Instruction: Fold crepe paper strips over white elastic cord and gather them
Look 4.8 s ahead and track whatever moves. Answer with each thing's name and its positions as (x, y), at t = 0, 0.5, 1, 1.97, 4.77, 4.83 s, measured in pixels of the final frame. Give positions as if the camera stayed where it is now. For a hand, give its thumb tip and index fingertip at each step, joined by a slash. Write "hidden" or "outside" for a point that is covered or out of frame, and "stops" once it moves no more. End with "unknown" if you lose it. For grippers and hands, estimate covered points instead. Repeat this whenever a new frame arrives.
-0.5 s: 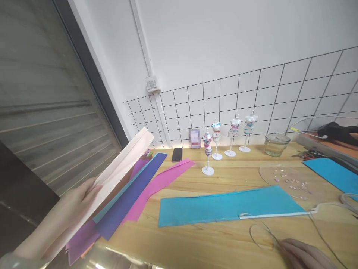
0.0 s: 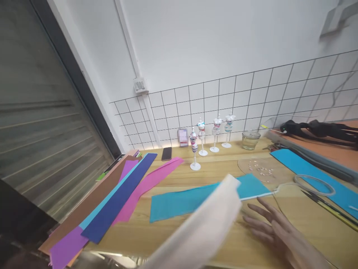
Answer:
pale pink crepe paper strip: hidden (227, 256) (215, 235) (215, 235) (217, 207) (217, 204)
teal crepe paper strip: (201, 198) (201, 198) (207, 189) (201, 184) (207, 187) (207, 187)
right hand: (267, 219)/(255, 200) (286, 246)/(273, 231) (258, 193)/(252, 189) (236, 177)/(237, 179) (277, 191)/(267, 190) (280, 190)/(270, 187)

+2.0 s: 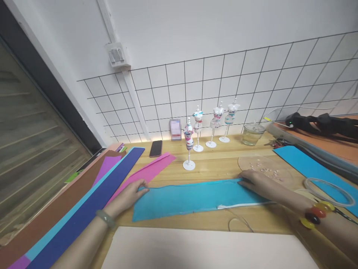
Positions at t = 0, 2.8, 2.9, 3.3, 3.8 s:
pale pink crepe paper strip: (208, 250) (214, 219) (215, 216) (201, 246) (206, 258)
left hand: (149, 187)/(148, 190) (136, 231)/(146, 211) (129, 229)/(143, 213) (117, 266)/(145, 250) outside/(153, 264)
right hand: (239, 182)/(239, 183) (307, 216)/(289, 208) (316, 217)/(297, 208) outside/(289, 260) outside/(318, 258)

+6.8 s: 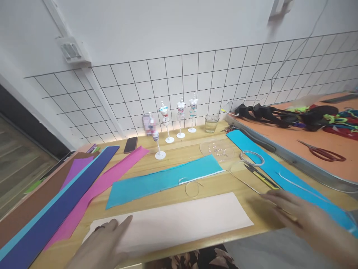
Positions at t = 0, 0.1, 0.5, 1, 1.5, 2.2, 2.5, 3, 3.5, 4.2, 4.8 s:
pale pink crepe paper strip: (176, 223) (176, 225) (169, 222) (164, 206) (167, 206) (168, 205) (171, 202) (172, 196) (170, 201) (166, 208) (165, 210)
left hand: (118, 243)/(130, 219) (117, 245)/(129, 221) (98, 246)/(122, 233) (102, 231)/(121, 218) (109, 227)/(112, 234) (152, 224)/(166, 211) (165, 215)/(172, 211) (170, 213)/(172, 212) (173, 214)/(170, 218) (164, 226)/(168, 230) (156, 228)/(155, 235)

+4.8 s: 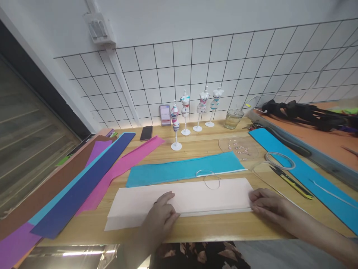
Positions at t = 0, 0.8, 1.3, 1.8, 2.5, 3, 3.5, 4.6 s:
left hand: (175, 213)/(174, 220) (178, 210)/(175, 219) (178, 211)/(175, 219) (179, 211)/(174, 219) (179, 210)/(176, 218) (179, 210)/(175, 217) (181, 211)/(174, 217) (188, 222)/(202, 217)
right hand: (254, 208)/(260, 218) (254, 207)/(263, 216) (253, 206)/(267, 216) (255, 207)/(271, 217) (257, 207)/(275, 216) (257, 207)/(276, 215) (258, 208)/(270, 214) unknown

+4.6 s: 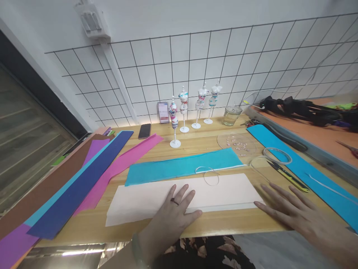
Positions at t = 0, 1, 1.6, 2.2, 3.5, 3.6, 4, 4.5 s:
pale pink crepe paper strip: (186, 194) (186, 197) (189, 192) (188, 183) (186, 183) stops
left hand: (188, 218)/(202, 212) (187, 218)/(201, 213) (185, 210)/(200, 206) (182, 191)/(190, 183) (125, 199)/(126, 203) (123, 198)/(124, 203) (122, 197)/(118, 203) (123, 197)/(117, 202)

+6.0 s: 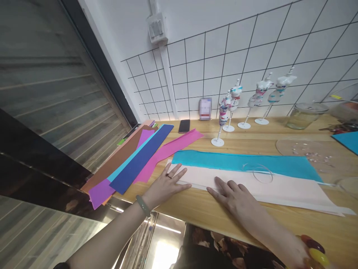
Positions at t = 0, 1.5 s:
left hand: (179, 188)/(192, 186) (213, 214)/(208, 186)

